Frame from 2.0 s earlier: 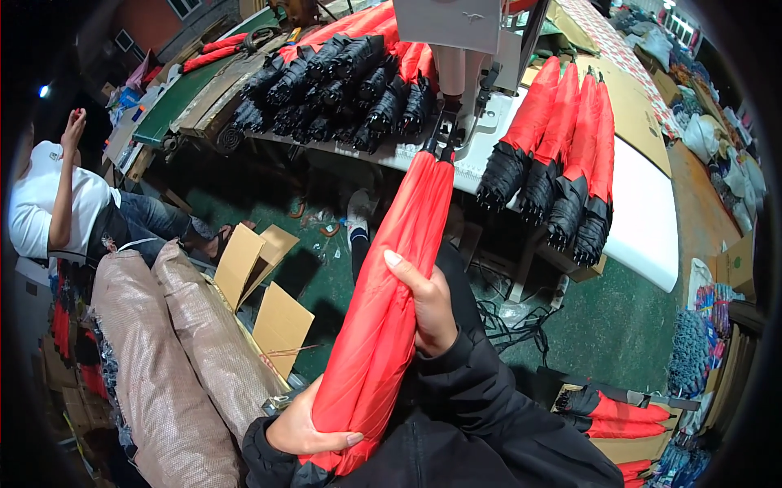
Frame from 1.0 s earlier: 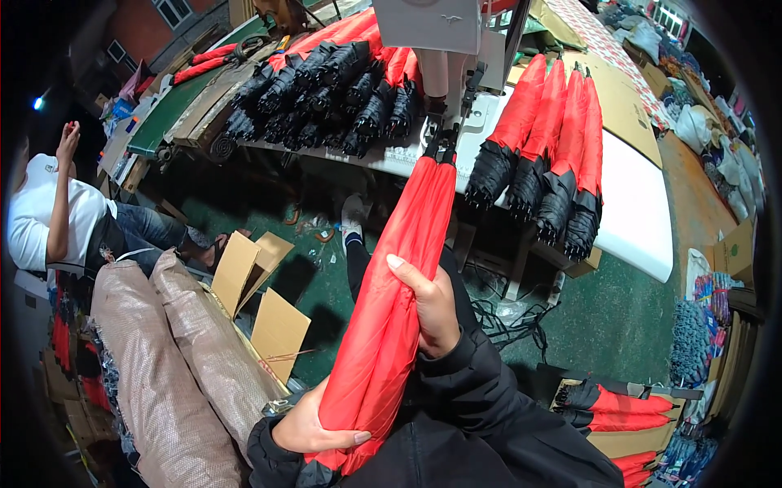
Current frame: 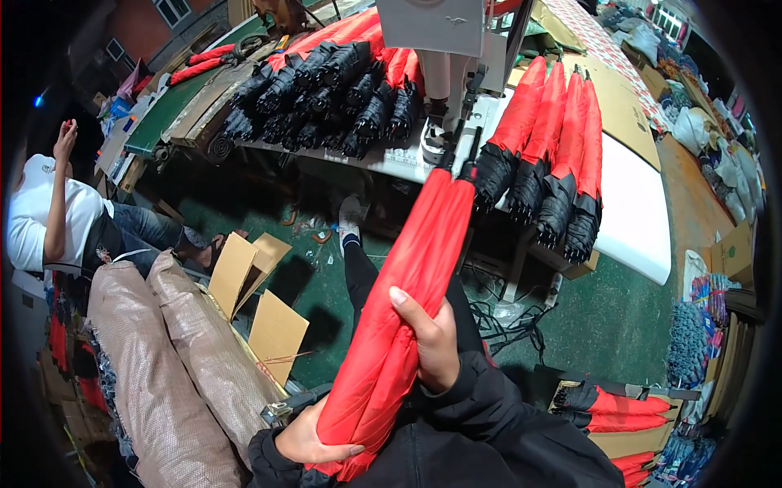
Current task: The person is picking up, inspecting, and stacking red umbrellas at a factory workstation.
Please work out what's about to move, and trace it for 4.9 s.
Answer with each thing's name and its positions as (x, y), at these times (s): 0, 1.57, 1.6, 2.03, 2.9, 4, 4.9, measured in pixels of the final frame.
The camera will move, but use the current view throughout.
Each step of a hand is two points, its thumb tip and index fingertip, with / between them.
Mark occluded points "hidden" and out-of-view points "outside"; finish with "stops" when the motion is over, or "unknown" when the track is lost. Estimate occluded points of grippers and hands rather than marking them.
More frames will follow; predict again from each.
pair of red and black folded umbrellas: (398, 325) (578, 142) (578, 141) (586, 146) (578, 162) stops
left hand: (366, 452)/(360, 388) (400, 325)/(412, 321) (401, 325)/(412, 321) (399, 328)/(409, 323) (402, 329)/(409, 323) (415, 331)/(416, 323) (406, 309)/(409, 306)
right hand: (400, 293)/(394, 282) (578, 150)/(588, 138) (582, 151)/(590, 140) (622, 209)/(634, 203) (623, 206)/(629, 201) (667, 269)/(667, 246) (632, 449)/(626, 463)

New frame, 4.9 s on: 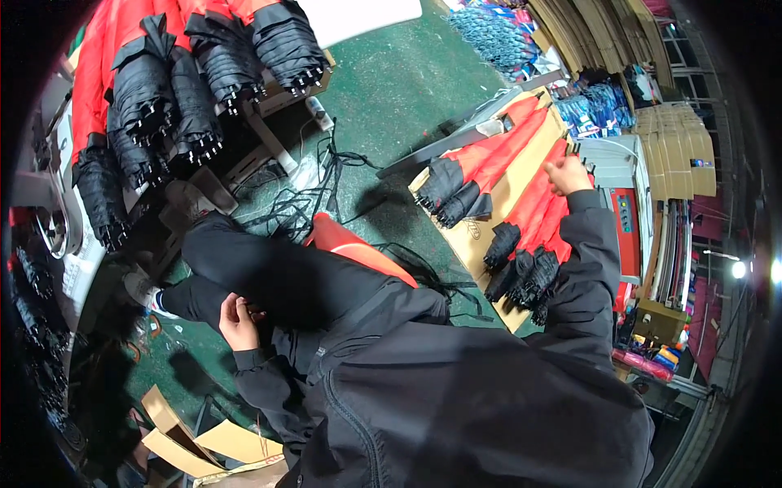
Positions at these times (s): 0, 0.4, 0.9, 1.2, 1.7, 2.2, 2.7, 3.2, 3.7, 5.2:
pair of red and black folded umbrellas: (486, 161) (481, 153) (501, 156) (501, 153) (529, 130) (575, 92) (557, 31) hidden (104, 456) (93, 387)
left hand: (237, 299)/(235, 292) (237, 301)/(235, 292) (247, 297)/(246, 287) (246, 292)/(245, 282) (251, 286)/(249, 275) (248, 286)/(246, 275) (235, 301)/(232, 288) (227, 417)/(168, 394) (218, 422)/(163, 418) (253, 410)/(197, 373)
right hand: (544, 160)/(552, 174) (478, 146)/(491, 152) (476, 153)/(505, 156) (480, 155)/(500, 163) (479, 145)/(488, 134) (520, 93)/(544, 86) (451, 75)/(550, 42) (251, 361)/(184, 327) (225, 394)/(167, 395) (165, 453)/(125, 403)

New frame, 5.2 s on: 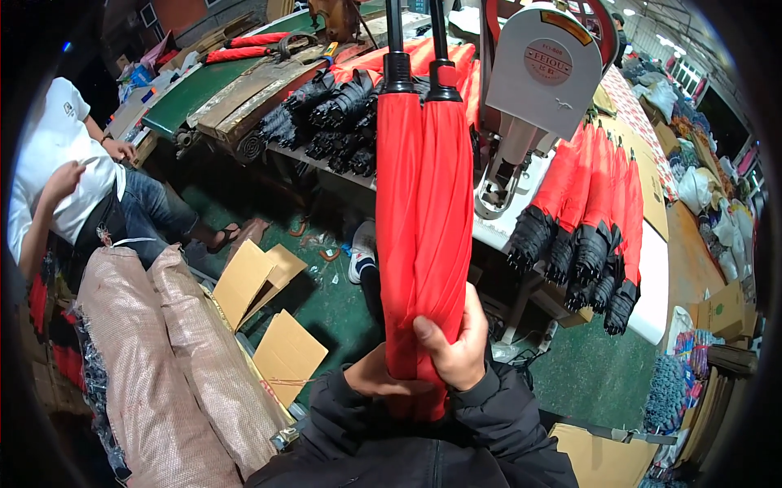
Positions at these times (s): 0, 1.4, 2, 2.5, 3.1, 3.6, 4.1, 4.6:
pair of red and black folded umbrellas: (424, 244) (434, 245) (346, 294) (351, 332) (362, 329) (400, 372) (425, 353) (426, 355)
left hand: (429, 390)/(437, 340) (439, 400)/(415, 346) (345, 457)/(319, 392) (348, 464)/(325, 427) (370, 463)/(343, 409) outside/(363, 463) (384, 474)/(378, 415) (380, 477)/(379, 417)
right hand: (418, 324)/(428, 282) (409, 347)/(424, 285) (321, 376)/(314, 322) (354, 366)/(339, 345) (365, 357)/(337, 331) (394, 352)/(393, 337) (439, 298)/(431, 290) (436, 300)/(427, 290)

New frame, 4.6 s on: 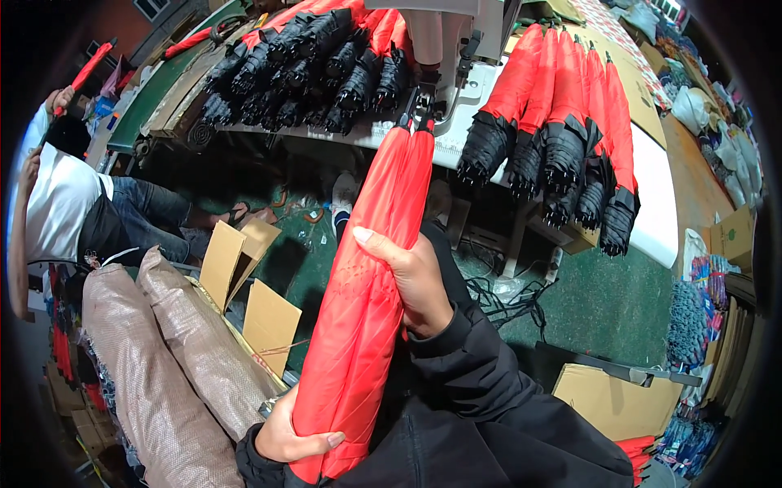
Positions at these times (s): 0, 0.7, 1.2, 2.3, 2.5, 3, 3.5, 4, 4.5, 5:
pair of red and black folded umbrellas: (369, 299) (378, 293) (381, 291) (401, 307) (432, 296) (564, 224) (669, 140) (623, 141) (641, 209) (641, 209)
left hand: (342, 442)/(339, 375) (343, 440)/(345, 381) (354, 433)/(353, 371) (357, 452)/(361, 390) (372, 442)/(382, 378) (479, 375)/(486, 294) (444, 316)/(459, 303) (418, 310)/(425, 308) (399, 280)/(409, 278) (400, 278)/(408, 277)
right hand: (365, 234)/(361, 226) (378, 240)/(379, 224) (386, 231)/(389, 214) (397, 279)/(409, 252) (422, 298)/(431, 269) (512, 302)/(527, 255) (664, 107)/(656, 98) (633, 155)/(637, 145) (635, 435)/(631, 449) (593, 455)/(590, 480)

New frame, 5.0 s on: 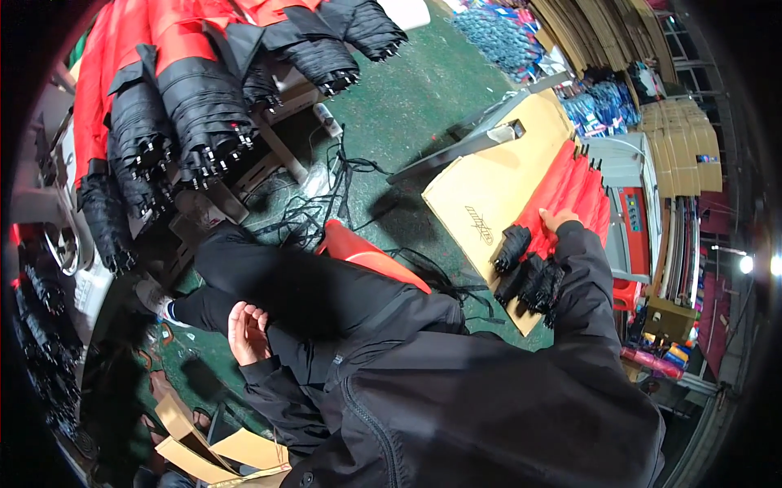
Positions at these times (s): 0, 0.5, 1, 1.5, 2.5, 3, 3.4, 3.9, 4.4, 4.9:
pair of red and black folded umbrellas: (540, 210) (533, 206) (538, 193) (534, 183) (509, 174) (510, 174) (523, 176) (636, 63) hidden outside
left hand: (238, 315)/(240, 303) (235, 318)/(239, 305) (238, 317)/(241, 302) (241, 316)/(243, 299) (230, 319)/(238, 304) (232, 320)/(237, 304) (231, 315)/(238, 301) (299, 309)/(303, 281) (284, 451)/(191, 452) (250, 450)/(215, 454)
right hand: (537, 204)/(559, 218) (527, 192)/(538, 208) (533, 185)/(527, 211) (512, 172)/(511, 180) (512, 177)/(528, 182) (490, 167)/(527, 181) (498, 173)/(514, 184) (526, 141)/(586, 117) (266, 428)/(224, 428) outside/(162, 471)

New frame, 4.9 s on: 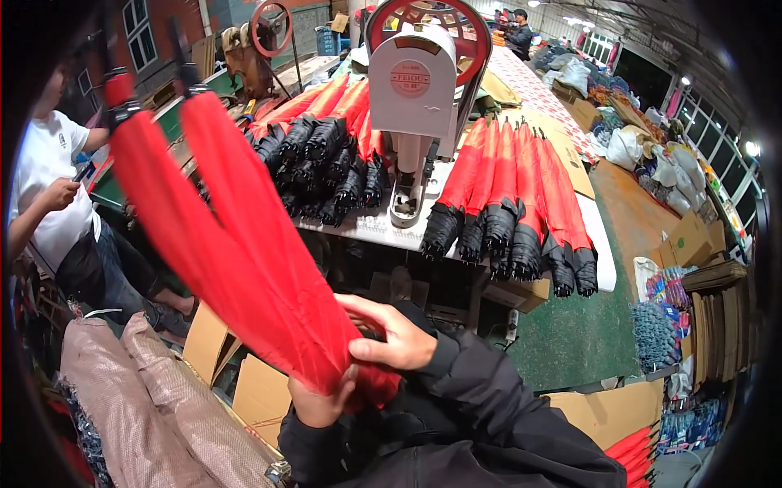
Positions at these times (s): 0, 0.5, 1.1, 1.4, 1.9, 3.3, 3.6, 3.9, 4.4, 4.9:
pair of red and black folded umbrellas: (250, 256) (343, 262) (367, 266) (383, 261) (383, 242) (370, 358) (373, 353) (373, 351) (375, 351) (380, 353)
left hand: (353, 375)/(331, 350) (379, 382)/(373, 357) (402, 392)/(395, 355) (409, 387)/(405, 360) (414, 391)/(370, 348) outside/(348, 435) (381, 474)/(352, 421) (380, 468)/(353, 413) (381, 467)/(354, 414) (380, 472)/(359, 421)
right hand: (351, 352)/(323, 300) (354, 328)/(347, 293) (370, 340)/(358, 313) (382, 342)/(365, 308) (368, 321)/(359, 291) (361, 346)/(356, 337) (369, 326)/(361, 319) (369, 322)/(361, 313) (370, 324)/(362, 316) (375, 330)/(370, 321)

